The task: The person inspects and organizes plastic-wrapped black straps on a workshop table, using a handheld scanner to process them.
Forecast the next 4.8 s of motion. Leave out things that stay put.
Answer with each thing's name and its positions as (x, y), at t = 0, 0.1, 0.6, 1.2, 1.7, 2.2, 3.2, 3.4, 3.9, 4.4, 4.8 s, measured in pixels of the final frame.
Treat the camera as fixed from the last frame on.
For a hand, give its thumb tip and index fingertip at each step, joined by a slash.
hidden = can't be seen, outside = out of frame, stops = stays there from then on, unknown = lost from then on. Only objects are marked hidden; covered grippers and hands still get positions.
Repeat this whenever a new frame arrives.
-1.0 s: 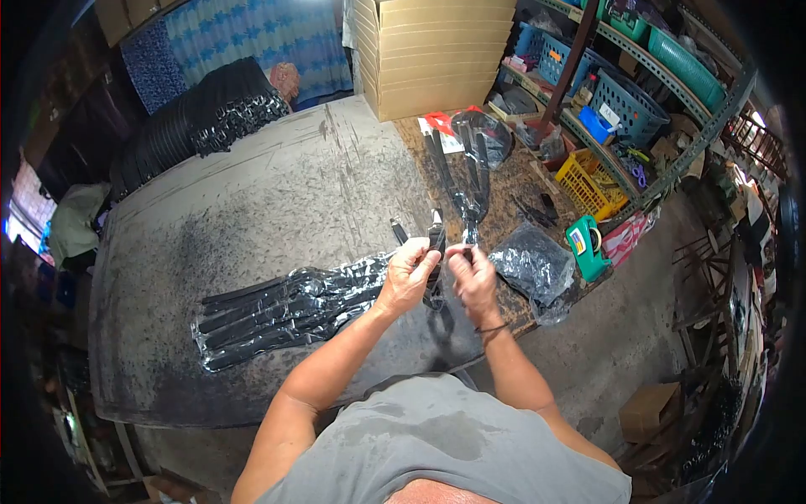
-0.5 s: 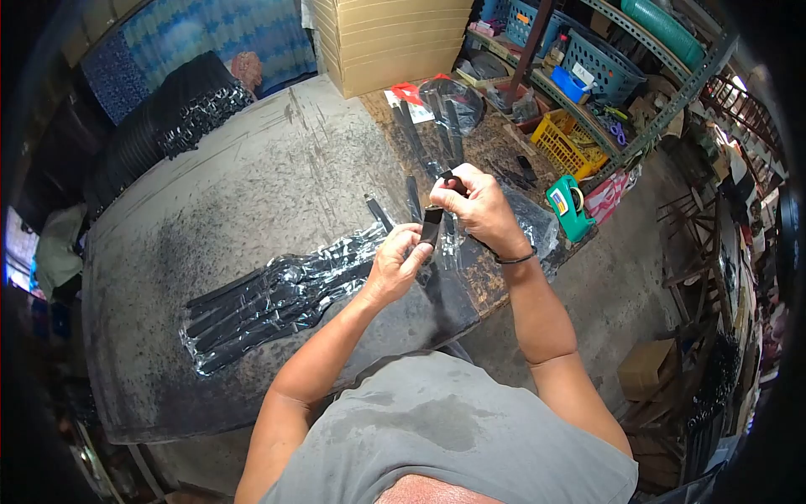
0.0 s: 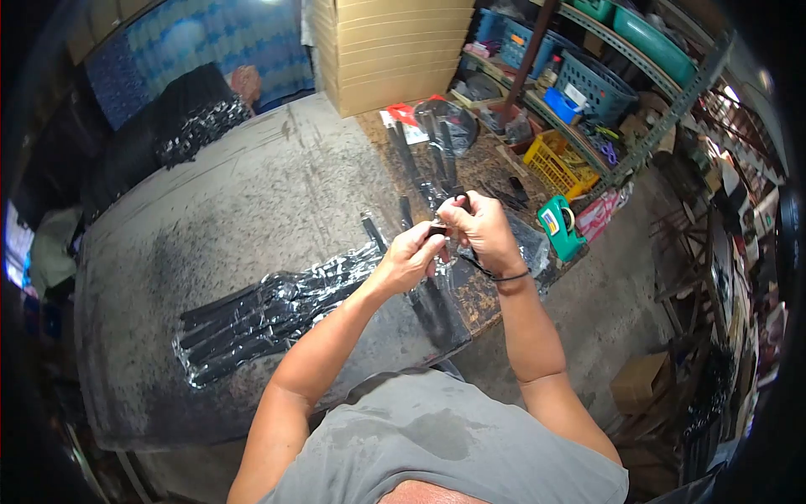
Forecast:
black forked strap: (432, 237) (434, 243) (414, 244) (403, 255) (426, 268) (421, 273) (425, 266) (428, 270) (424, 268) (426, 264) (424, 256)
clear plastic sleeve: (436, 239) (438, 246) (417, 244) (410, 250) (437, 261) (426, 270) (431, 267) (434, 268) (431, 263) (432, 259) (431, 250)
left hand: (441, 234)/(449, 227) (435, 234)/(444, 235) (418, 233)/(424, 225) (417, 249)/(419, 234) (435, 266)/(437, 252) (430, 274)/(435, 266) (431, 273)/(425, 258) (435, 279)/(429, 267) (438, 275)/(430, 254) (429, 287)/(433, 263) (433, 264)/(435, 265)
right hand: (444, 207)/(445, 212) (461, 197)/(450, 199) (453, 225)/(446, 219) (438, 244)/(445, 240) (467, 221)/(457, 241) (437, 242)/(436, 260) (440, 260)/(439, 266) (442, 258)/(442, 259) (448, 244)/(453, 257) (444, 221)/(456, 232) (440, 210)/(452, 219)

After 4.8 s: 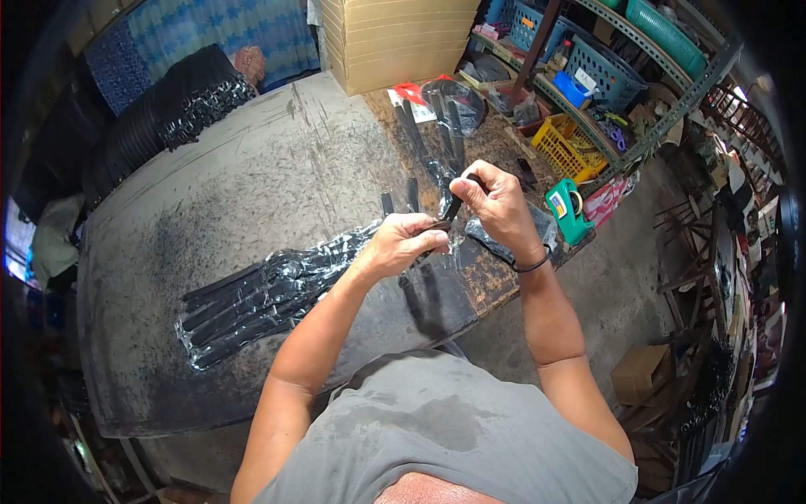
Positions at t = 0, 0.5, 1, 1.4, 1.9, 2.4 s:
black forked strap: (436, 231) (443, 243) (482, 216) (511, 202) (470, 371) (346, 290)
clear plastic sleeve: (443, 224) (445, 239) (509, 185) (577, 91) (573, 130) (469, 188)
left hand: (445, 239)/(446, 241) (460, 195)/(474, 217) (497, 226)/(502, 224) (514, 234)/(541, 213) (481, 391)/(496, 400) (341, 270)/(362, 269)
right hand: (454, 183)/(466, 192) (452, 216)/(461, 198) (540, 141)/(544, 139) unknown

